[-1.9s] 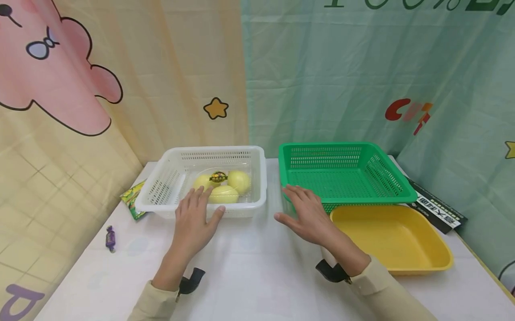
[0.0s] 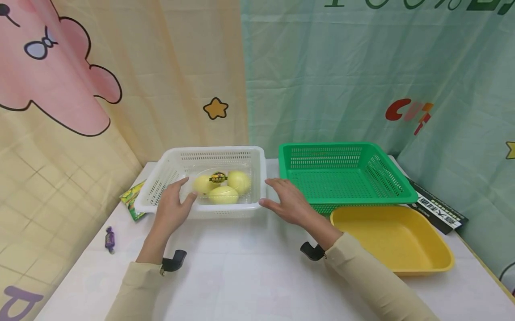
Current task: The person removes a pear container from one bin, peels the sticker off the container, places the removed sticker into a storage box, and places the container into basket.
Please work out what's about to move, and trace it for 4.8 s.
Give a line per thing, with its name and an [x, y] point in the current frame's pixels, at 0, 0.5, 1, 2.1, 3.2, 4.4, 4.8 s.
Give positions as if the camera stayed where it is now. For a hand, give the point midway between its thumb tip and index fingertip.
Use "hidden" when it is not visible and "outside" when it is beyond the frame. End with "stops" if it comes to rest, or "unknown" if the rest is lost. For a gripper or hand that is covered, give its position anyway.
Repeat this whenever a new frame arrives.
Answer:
left hand: [187, 185] [181, 180] [179, 179] [179, 177] [184, 180] [187, 182] [186, 176]

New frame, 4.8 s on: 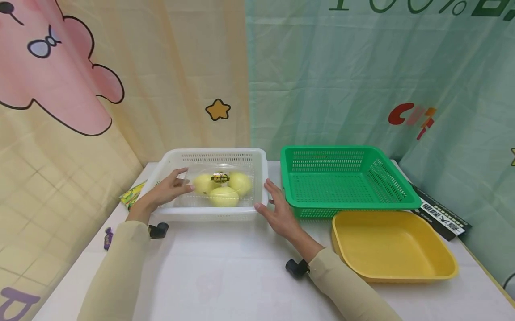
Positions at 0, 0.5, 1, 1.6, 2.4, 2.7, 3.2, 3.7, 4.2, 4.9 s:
clear plastic container of pears: [220, 186] [221, 184] [221, 182] [222, 182] [217, 180] [211, 175] [199, 175] [199, 189] [207, 216] [219, 248]
black and gold sticker: [220, 178] [222, 176] [224, 174] [226, 173] [220, 171] [212, 164] [198, 164] [195, 178] [201, 202] [213, 233]
left hand: [187, 177] [189, 172] [192, 169] [195, 169] [185, 165] [175, 160] [155, 163] [147, 181] [148, 208] [160, 238]

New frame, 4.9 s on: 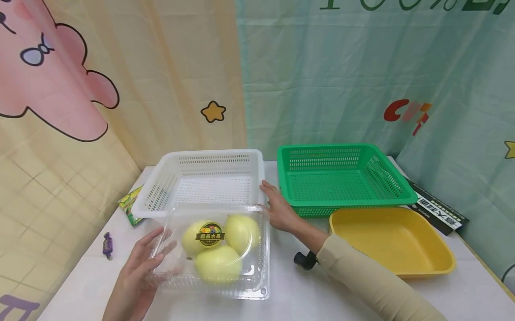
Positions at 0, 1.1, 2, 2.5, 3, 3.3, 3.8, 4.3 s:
clear plastic container of pears: [216, 250] [231, 266] [245, 265] stops
black and gold sticker: [210, 235] [230, 252] [243, 251] stops
left hand: [158, 242] [184, 259] [201, 259] [203, 260] [207, 253] stops

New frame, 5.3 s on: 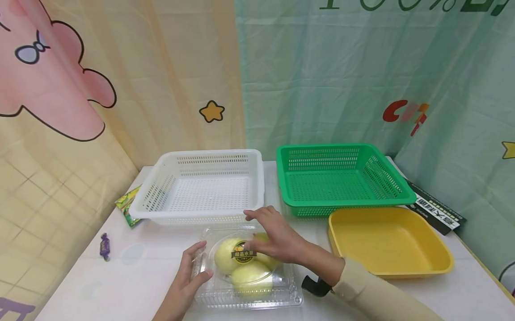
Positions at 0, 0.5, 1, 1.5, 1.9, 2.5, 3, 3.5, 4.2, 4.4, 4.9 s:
black and gold sticker: [243, 253] [243, 253] [243, 253] [244, 253] [243, 252] [244, 253] [243, 253] [249, 245] [291, 224] [305, 219] [334, 219]
right hand: [242, 230] [238, 245] [238, 249] [239, 255] [240, 256] [240, 259] [242, 257] [248, 249] [292, 228] [305, 223] [335, 223]

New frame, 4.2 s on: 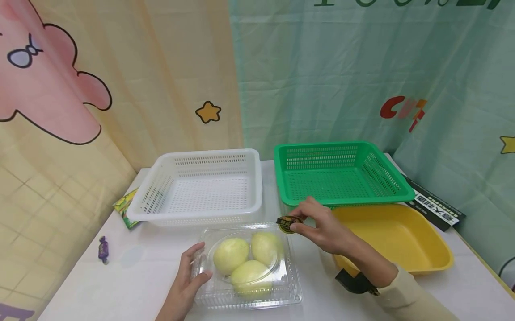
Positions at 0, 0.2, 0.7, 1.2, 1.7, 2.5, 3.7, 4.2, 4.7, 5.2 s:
black and gold sticker: [289, 224] [302, 219] [332, 218] [354, 223] [366, 225] [366, 234] [364, 242] stops
right hand: [290, 228] [302, 223] [333, 222] [355, 227] [367, 228] [367, 237] [363, 242] [365, 237] [372, 229] [381, 217]

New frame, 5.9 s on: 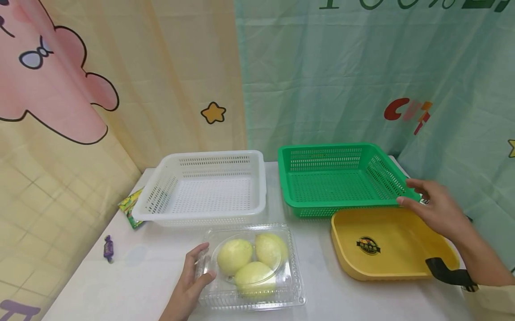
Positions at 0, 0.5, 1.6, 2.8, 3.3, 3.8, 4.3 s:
clear plastic container of pears: [252, 267] [252, 267] [252, 267] [255, 268] [258, 271] [266, 265] [280, 239]
left hand: [209, 258] [209, 258] [209, 258] [212, 258] [216, 257] [219, 245] [227, 222]

